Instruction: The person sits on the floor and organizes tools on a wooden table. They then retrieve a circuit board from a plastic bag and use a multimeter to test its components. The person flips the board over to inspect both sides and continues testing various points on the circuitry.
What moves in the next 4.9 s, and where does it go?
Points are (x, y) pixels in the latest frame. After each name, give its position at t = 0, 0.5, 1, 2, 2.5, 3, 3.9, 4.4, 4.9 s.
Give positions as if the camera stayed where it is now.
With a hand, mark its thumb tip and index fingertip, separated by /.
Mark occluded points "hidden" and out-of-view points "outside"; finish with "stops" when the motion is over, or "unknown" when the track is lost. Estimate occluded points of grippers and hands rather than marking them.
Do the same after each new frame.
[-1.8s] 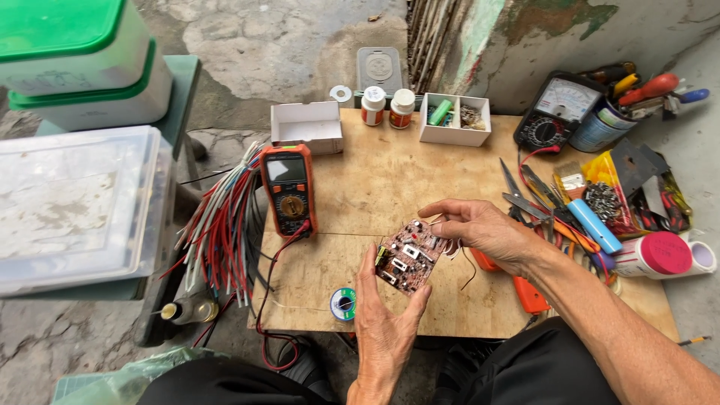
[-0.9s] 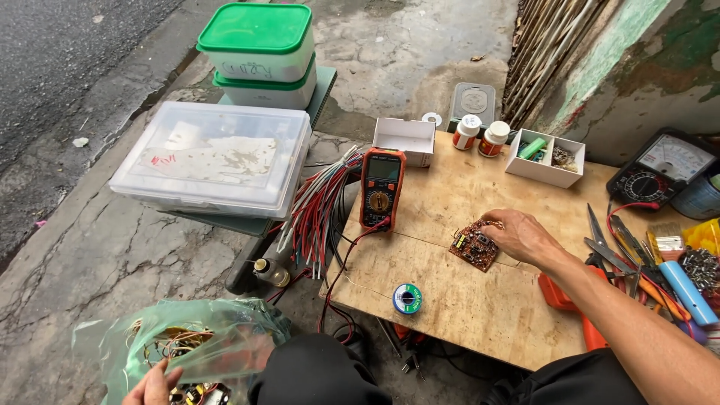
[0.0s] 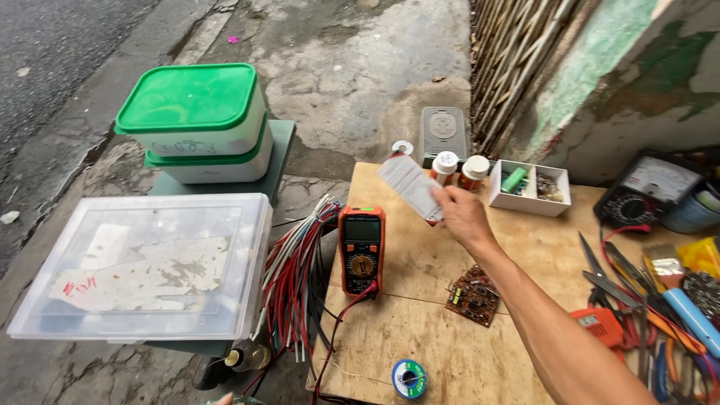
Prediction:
small brown circuit board: (474, 296) (474, 296) (474, 296) (474, 296) (483, 281) (489, 271) (478, 314) stops
empty white cardboard box: (412, 188) (429, 217) (417, 197) (412, 184) stops
plastic tub with green lid: (193, 108) (193, 108) (193, 108) (356, 74) (447, 224) (483, 332) (472, 310) stops
green plastic bag of circuit boards: (279, 404) (279, 404) (279, 404) (279, 404) (279, 404) (279, 404) (279, 404) (279, 404) outside
right hand: (435, 193)/(433, 203) (466, 232)/(455, 231) (420, 199)/(414, 198) (424, 118)/(426, 76) (463, 274)/(470, 245) (486, 261)/(503, 245) (490, 291)/(501, 278) (320, 370)/(330, 357) outside

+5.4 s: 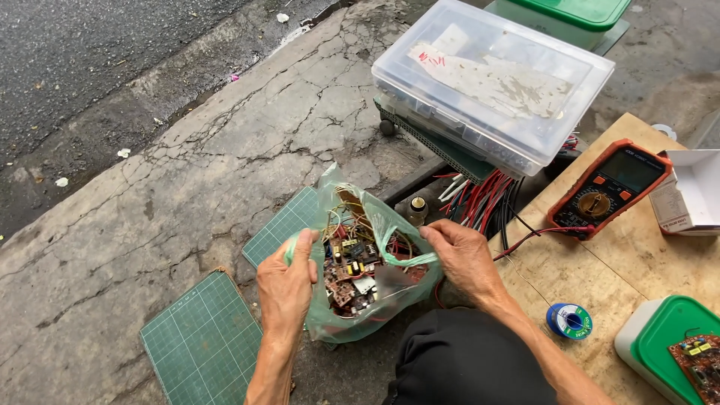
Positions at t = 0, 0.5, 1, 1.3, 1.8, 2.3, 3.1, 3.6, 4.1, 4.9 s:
green plastic bag of circuit boards: (360, 261) (377, 246) (386, 250) (382, 249) (476, 184) stops
wired black component with red capacitor: hidden hidden hidden hidden (618, 136) outside outside outside outside outside
thick beige wire piece: hidden hidden hidden hidden (589, 221) outside outside (707, 201) (701, 211) (686, 219)
left hand: (306, 239)/(315, 233) (307, 252)/(284, 227) (373, 241)/(360, 220) (358, 231)/(353, 225) (599, 135)/(613, 116) outside outside outside (719, 156)/outside outside
right hand: (423, 232)/(419, 243) (458, 218)/(454, 256) (466, 230)/(460, 242) (468, 232)/(469, 245) outside/(611, 141) outside outside outside outside outside

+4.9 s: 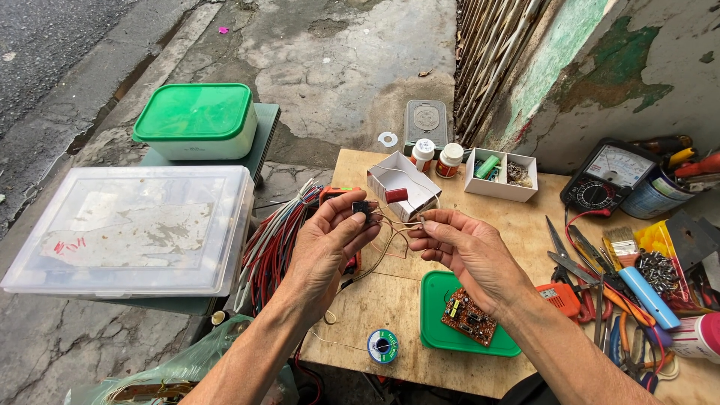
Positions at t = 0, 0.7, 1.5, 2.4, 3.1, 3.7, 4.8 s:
wired black component with red capacitor: (379, 206) (389, 207) (390, 207) (373, 211) (372, 212) (372, 215) (382, 227)
thick beige wire piece: (371, 267) (368, 284) (368, 286) (365, 256) (366, 255) (362, 253) hidden
left hand: (361, 216)/(363, 194) (381, 218)/(382, 192) (383, 221)/(383, 194) (347, 212)/(352, 186) (364, 220)/(352, 190) (361, 222)/(357, 202) (375, 227)/(379, 207)
right hand: (426, 225)/(420, 218) (427, 226)/(420, 216) (427, 228)/(419, 217) (414, 238)/(410, 228) (411, 241)/(408, 233) (408, 243)/(405, 238) (406, 230)/(414, 214)

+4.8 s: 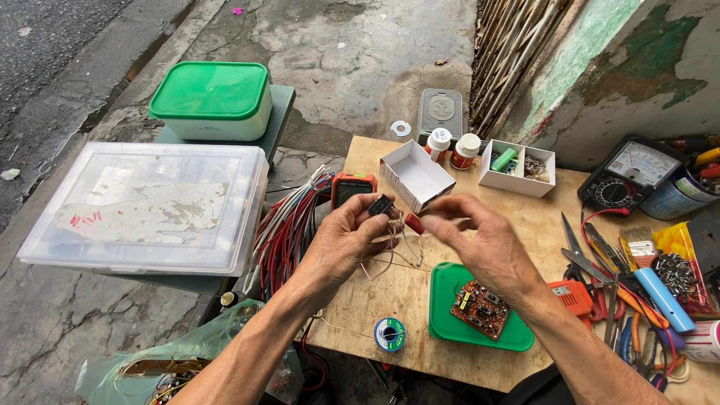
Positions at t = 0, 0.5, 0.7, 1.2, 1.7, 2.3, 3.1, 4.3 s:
wired black component with red capacitor: (396, 217) (449, 180) (480, 157) (562, 135) (432, 162) (403, 215) (395, 210) (395, 210)
thick beige wire piece: hidden (410, 222) (397, 208) (357, 195) (345, 61) (345, 171) (322, 183) (322, 183)
large circuit board with yellow transformer: hidden hidden hidden hidden hidden hidden (176, 404) (201, 371)
left hand: (389, 216)/(394, 197) (401, 224)/(399, 214) (399, 259)/(404, 247) (352, 230)/(360, 236) (326, 122)/(327, 111) (337, 169)/(339, 148) outside (208, 392)/(174, 397)
right hand: (422, 221)/(429, 206) (454, 198)/(442, 183) (493, 173)/(482, 160) (572, 144)/(562, 138) (440, 171)/(429, 172) (417, 208)/(419, 212) (395, 241)/(395, 232) (378, 303)/(375, 282)

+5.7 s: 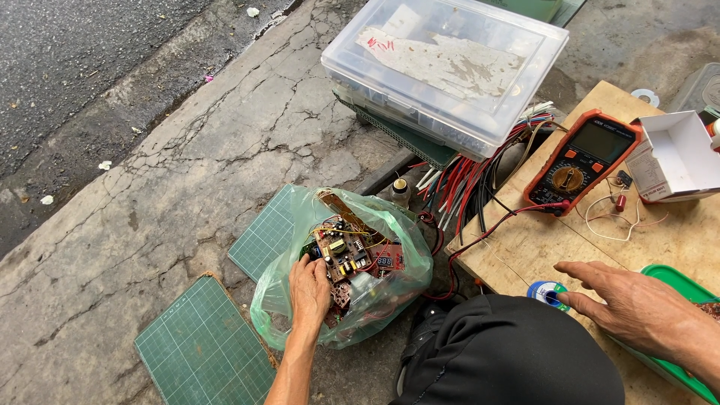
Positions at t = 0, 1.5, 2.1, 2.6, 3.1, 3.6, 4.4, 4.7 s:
large circuit board with yellow transformer: (342, 249) (336, 266) (695, 230) (694, 268) (709, 282) stops
left hand: (320, 263)/(321, 261) (313, 281)/(313, 269) (692, 221)/(663, 203) (702, 245)/(671, 240) (702, 257)/(683, 281) (711, 249)/(680, 265) outside/(691, 262) outside/(687, 262)
right hand: (560, 295)/(557, 268) (566, 298)/(563, 270) outside outside outside outside outside outside

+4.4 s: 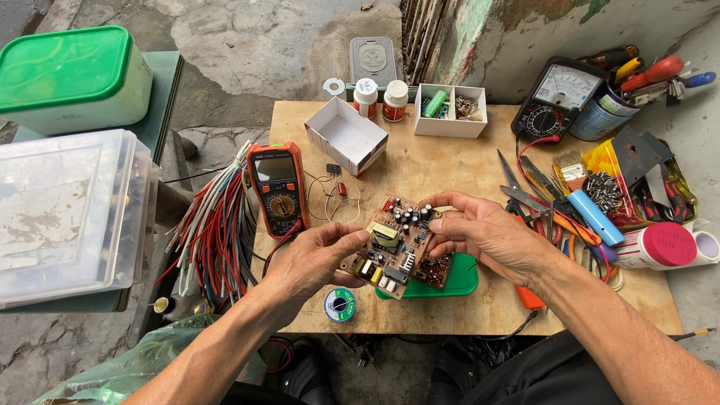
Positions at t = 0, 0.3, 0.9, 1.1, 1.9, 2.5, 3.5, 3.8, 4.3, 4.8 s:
left hand: (372, 234)/(371, 237) (372, 232)/(372, 237) (354, 235)/(372, 234) (355, 236)/(373, 234) (353, 240)/(372, 236) (355, 240)/(372, 237) (368, 237)/(368, 241) stops

